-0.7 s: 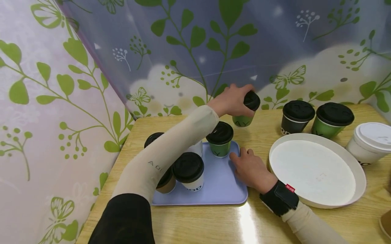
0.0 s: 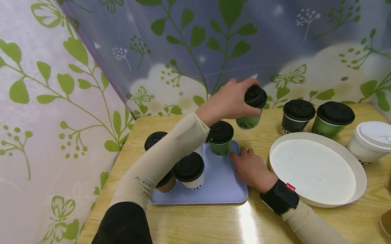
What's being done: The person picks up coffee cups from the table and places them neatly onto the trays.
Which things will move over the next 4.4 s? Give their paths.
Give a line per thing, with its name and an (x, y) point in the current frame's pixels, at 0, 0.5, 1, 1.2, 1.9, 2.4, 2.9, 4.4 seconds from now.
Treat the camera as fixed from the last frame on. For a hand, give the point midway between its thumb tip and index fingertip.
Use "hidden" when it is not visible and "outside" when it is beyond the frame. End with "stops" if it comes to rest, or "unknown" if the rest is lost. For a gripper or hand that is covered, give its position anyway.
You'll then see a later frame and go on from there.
green paper cup with black lid: (251, 108) (246, 115) (241, 121) (240, 126) (234, 148) (233, 159) (231, 166) (226, 173)
left hand: (256, 100) (252, 108) (245, 114) (244, 117) (238, 142) (237, 153) (236, 161) (229, 168)

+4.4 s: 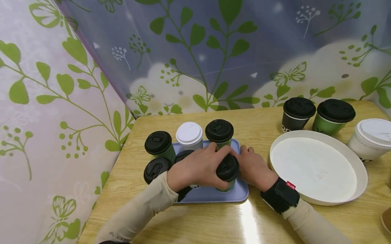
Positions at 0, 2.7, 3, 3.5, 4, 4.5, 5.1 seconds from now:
brown paper cup with black lid: (387, 220) hidden hidden hidden hidden (334, 157) (318, 144)
left hand: (229, 167) (273, 171) stops

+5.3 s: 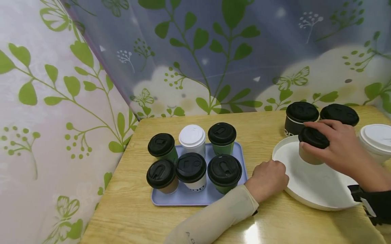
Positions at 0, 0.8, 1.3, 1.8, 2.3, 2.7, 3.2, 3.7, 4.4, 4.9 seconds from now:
black paper cup with black lid: (299, 119) (299, 119) (299, 119) (299, 119) (299, 119) (299, 119) (299, 119) (299, 119) (293, 120) (282, 116)
left hand: (276, 175) (276, 175) (277, 174) (276, 175) (276, 175) (276, 175) (276, 176) (278, 178) (286, 185) (289, 188)
right hand: (297, 134) (295, 132) (301, 132) (302, 131) (302, 128) (303, 126) (301, 121) (290, 109) (284, 111) (275, 108)

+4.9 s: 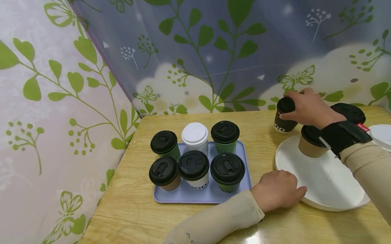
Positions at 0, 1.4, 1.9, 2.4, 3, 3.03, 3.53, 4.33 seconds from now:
black paper cup with black lid: (287, 115) (288, 132) (293, 137) (294, 141) (297, 147) (297, 147) (296, 151) (292, 150)
right hand: (279, 107) (278, 124) (283, 129) (284, 133) (286, 139) (286, 139) (284, 143) (282, 141)

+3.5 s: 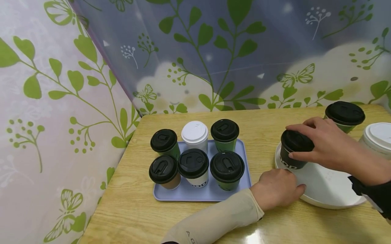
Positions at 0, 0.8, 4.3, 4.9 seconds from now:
left hand: (292, 185) (292, 185) (300, 205) (300, 205)

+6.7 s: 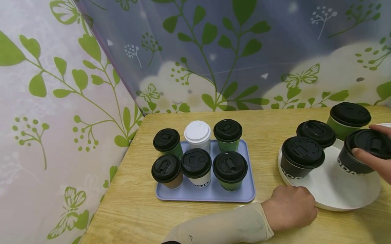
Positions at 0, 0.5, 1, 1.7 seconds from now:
black paper cup with black lid: (360, 152) (357, 149) (353, 148) (352, 146)
right hand: (359, 135) (356, 133) (351, 130) (352, 128)

